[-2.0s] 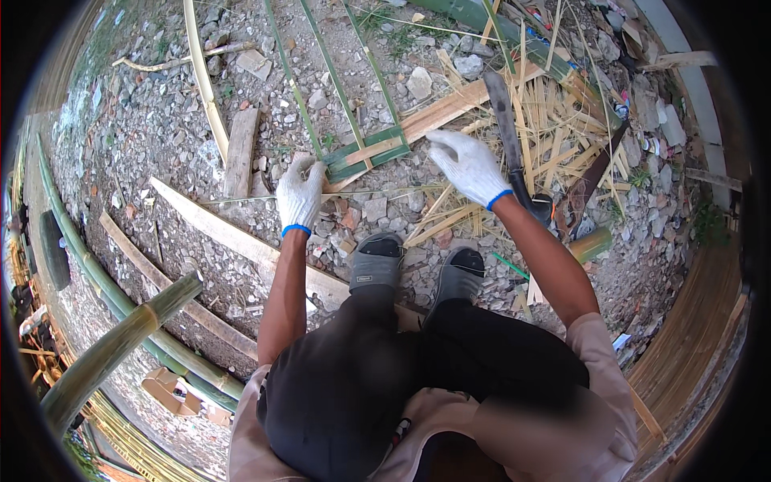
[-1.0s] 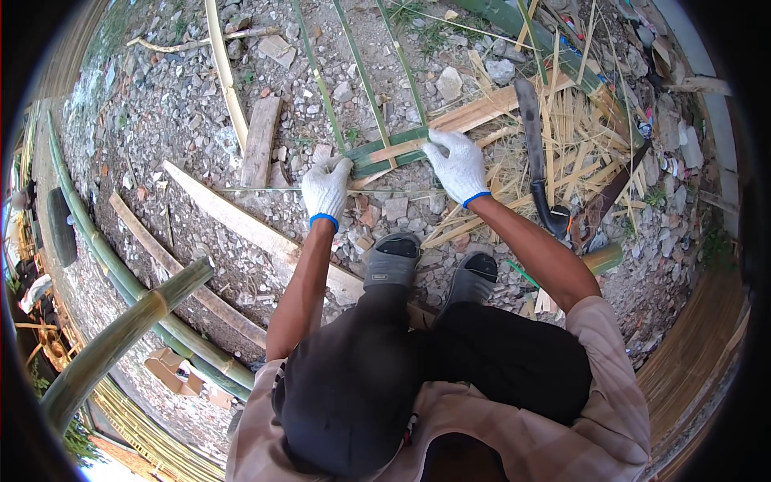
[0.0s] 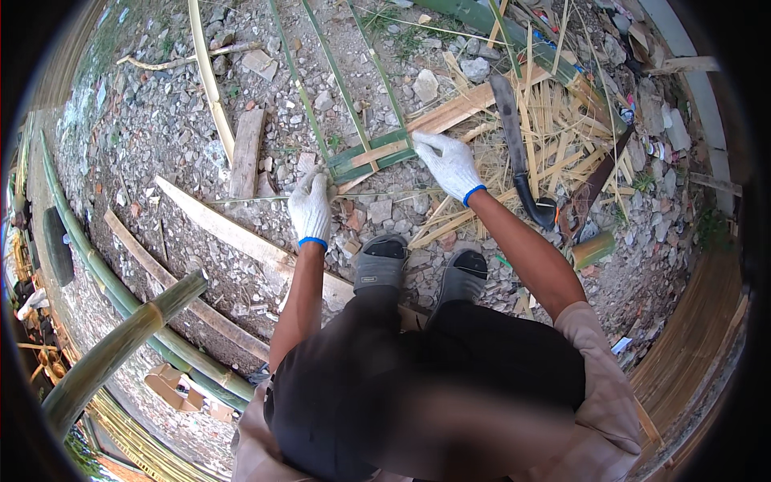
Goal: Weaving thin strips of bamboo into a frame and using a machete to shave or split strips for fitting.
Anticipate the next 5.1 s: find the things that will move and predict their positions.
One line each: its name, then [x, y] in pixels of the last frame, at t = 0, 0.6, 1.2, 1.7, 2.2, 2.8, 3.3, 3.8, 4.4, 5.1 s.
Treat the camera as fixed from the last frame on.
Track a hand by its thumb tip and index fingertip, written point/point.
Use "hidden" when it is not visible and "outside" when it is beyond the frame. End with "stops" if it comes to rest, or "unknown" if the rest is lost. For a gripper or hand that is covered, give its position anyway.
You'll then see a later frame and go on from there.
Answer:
short flat green bamboo strip: hidden [564, 274] [544, 263] [545, 266] [536, 189] [481, 174] [444, 184] [395, 171] [375, 123] [355, 128]
left hand: [320, 173]/[323, 168] [318, 240]/[294, 210] [340, 227]/[329, 199] [392, 241]/[396, 211] [469, 216]/[468, 194] [422, 183]/[429, 189] [390, 192]/[397, 195] [343, 183]/[351, 189] [336, 127]/[342, 140] [314, 139]/[318, 143]
right hand: [416, 147]/[415, 136] [473, 233]/[478, 203] [558, 262]/[562, 258] [556, 259]/[559, 259] [590, 183]/[585, 171] [526, 168]/[518, 158] [491, 166]/[479, 173] [524, 170]/[516, 155] [417, 110]/[414, 103] [392, 111]/[396, 102]

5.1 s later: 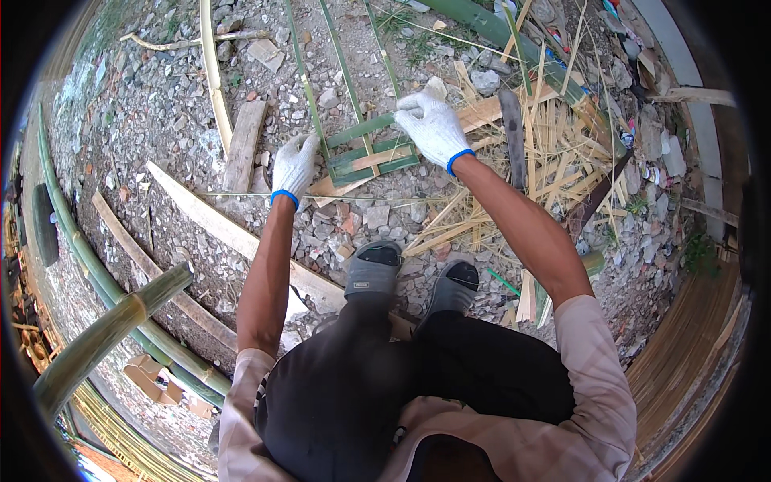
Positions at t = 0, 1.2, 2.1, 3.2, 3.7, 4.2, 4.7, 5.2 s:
left hand: [313, 138]/[317, 142] [320, 148]/[322, 149] [322, 149]/[323, 152] [239, 180]/[211, 166] [397, 172]/[394, 130] [403, 175]/[396, 129] [386, 140]/[389, 126] [385, 131]/[384, 121]
right hand: [397, 116]/[401, 107] [400, 124]/[401, 117] [404, 125]/[406, 118] [404, 126]/[406, 121] [404, 127]/[407, 124] [437, 107]/[437, 96] [402, 129]/[405, 116] [401, 128]/[397, 130]

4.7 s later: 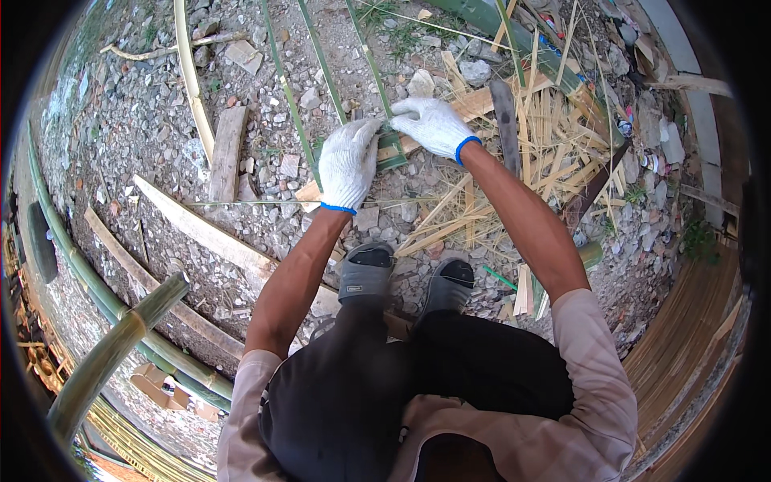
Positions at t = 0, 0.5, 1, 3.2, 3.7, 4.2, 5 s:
machete with curved black handle: [510, 152] [510, 152] [510, 152] [533, 157] [421, 95] [412, 89] [495, 150]
left hand: [377, 137]/[379, 123] [376, 128]/[374, 117] [370, 126]/[370, 114] [389, 202]/[378, 169] [389, 179]/[381, 151] [386, 181]/[379, 153] [342, 185]/[334, 134]
right hand: [394, 124]/[396, 111] [393, 124]/[389, 125] [392, 119]/[394, 115] [538, 202]/[548, 183] [485, 105]/[456, 84] [463, 92]/[426, 97] [468, 180]/[469, 135]

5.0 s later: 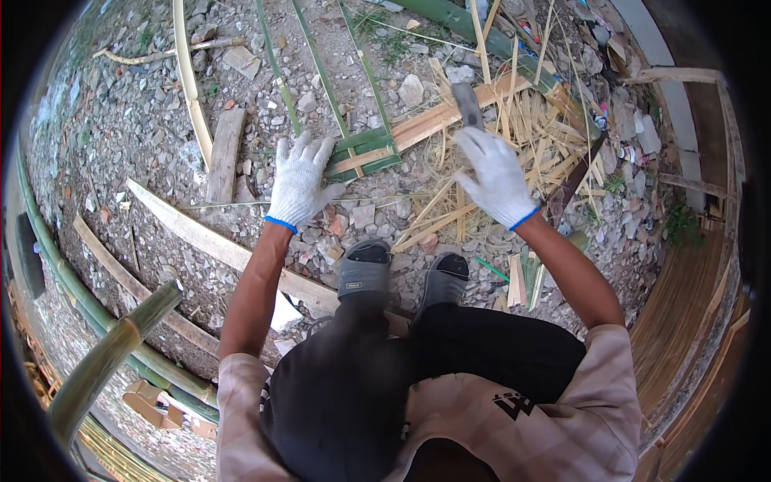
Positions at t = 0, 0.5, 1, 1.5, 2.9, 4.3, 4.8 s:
left hand: [338, 187]/[330, 137] [344, 179]/[339, 131] [342, 182]/[337, 133] [335, 179]/[320, 131] [220, 188]/[212, 183] unknown
right hand: [458, 177]/[458, 134] [377, 168]/[356, 128] [380, 170]/[358, 131] [388, 163]/[372, 110] [380, 141]/[379, 123] unknown

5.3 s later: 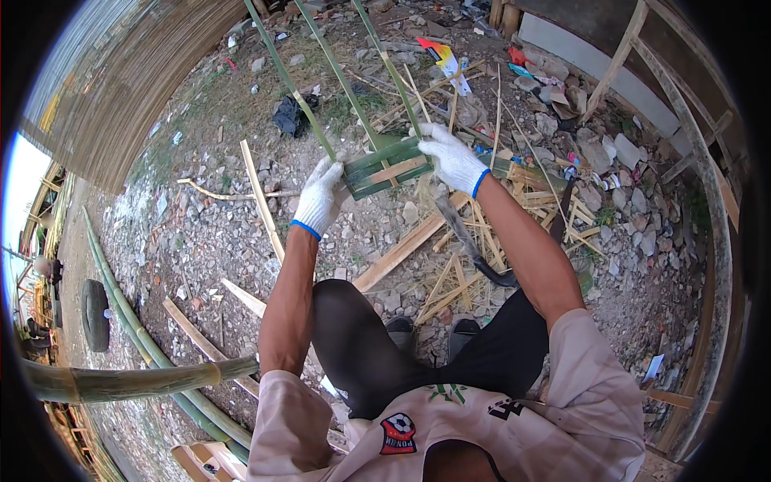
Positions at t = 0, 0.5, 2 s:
woven bamboo frame with three long ribs: [381, 157] [373, 160] [394, 259]
short flat green bamboo strip: [381, 155] [373, 158] [394, 258]
left hand: [339, 161]/[345, 150] [326, 156]/[336, 152] [367, 258]/[371, 259]
right hand: [422, 145]/[411, 132] [411, 151]/[399, 135] [437, 265]/[437, 257]

